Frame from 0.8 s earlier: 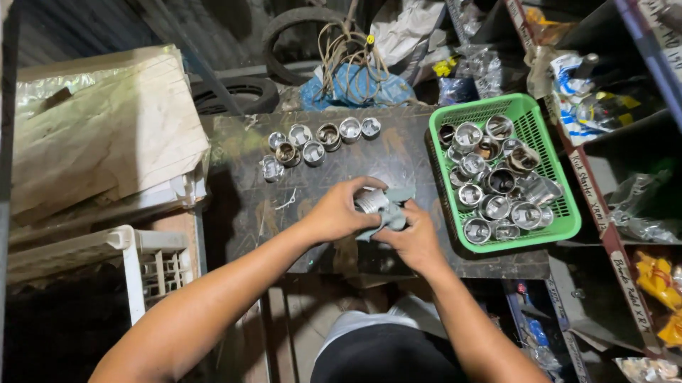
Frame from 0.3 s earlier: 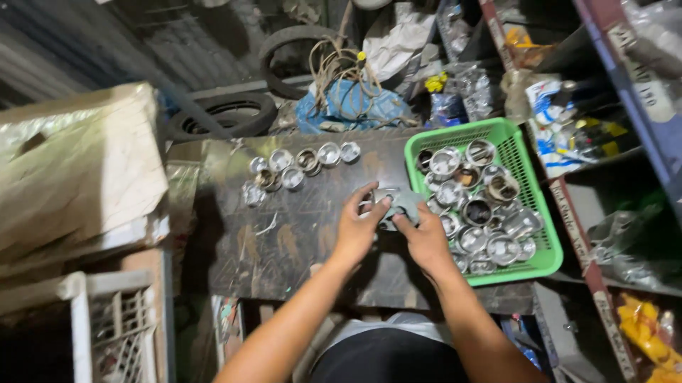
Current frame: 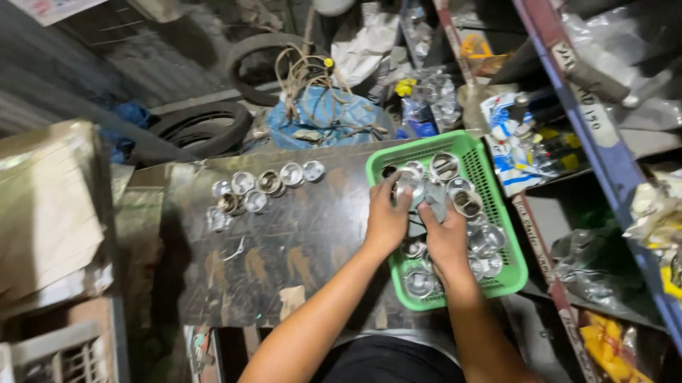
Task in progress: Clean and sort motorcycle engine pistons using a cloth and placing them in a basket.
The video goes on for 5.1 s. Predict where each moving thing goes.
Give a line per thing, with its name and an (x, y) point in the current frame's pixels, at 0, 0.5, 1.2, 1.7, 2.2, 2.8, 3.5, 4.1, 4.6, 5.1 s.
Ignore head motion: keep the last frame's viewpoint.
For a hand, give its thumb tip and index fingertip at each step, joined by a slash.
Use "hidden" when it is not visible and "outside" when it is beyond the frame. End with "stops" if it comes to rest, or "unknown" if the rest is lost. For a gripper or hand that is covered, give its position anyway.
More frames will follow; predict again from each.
grey-green cloth: (432, 199) (467, 180) (357, 188) (271, 201) (277, 202) (289, 215) (286, 217) (297, 232) (281, 246) (281, 195)
silver engine piston: (408, 188) (446, 165) stops
silver engine piston: (255, 201) (255, 201) (255, 201) (255, 201) (265, 205) (255, 220) (258, 221) (275, 226) (267, 228) (214, 243)
left hand: (410, 193)/(399, 173) (463, 178)/(441, 162) (341, 185)/(344, 178) (261, 200)/(260, 200) (288, 214)/(283, 209) (280, 222)/(274, 221) (272, 222)/(274, 226) (277, 224)/(266, 222) (273, 216)/(277, 214) (215, 235)/(231, 212)
right hand: (417, 200)/(413, 205) (456, 188)/(461, 181) (348, 199)/(347, 194) (263, 228)/(274, 201) (285, 229)/(294, 211) (292, 230)/(308, 242) (282, 226)/(295, 226) (284, 252)/(296, 238) (276, 253)/(277, 241) (262, 209)/(277, 190)

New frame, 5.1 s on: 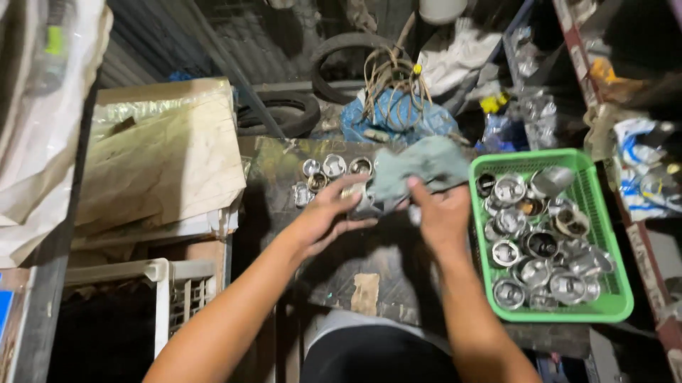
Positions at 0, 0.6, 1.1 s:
grey-green cloth: (420, 168) (369, 205) (381, 226)
silver engine piston: (360, 199) (348, 214) (360, 237)
left hand: (360, 193)/(367, 177) (348, 196)/(351, 194) (360, 212)/(368, 216)
right hand: (399, 178)/(415, 164) (360, 240)/(354, 223) (353, 260)/(354, 228)

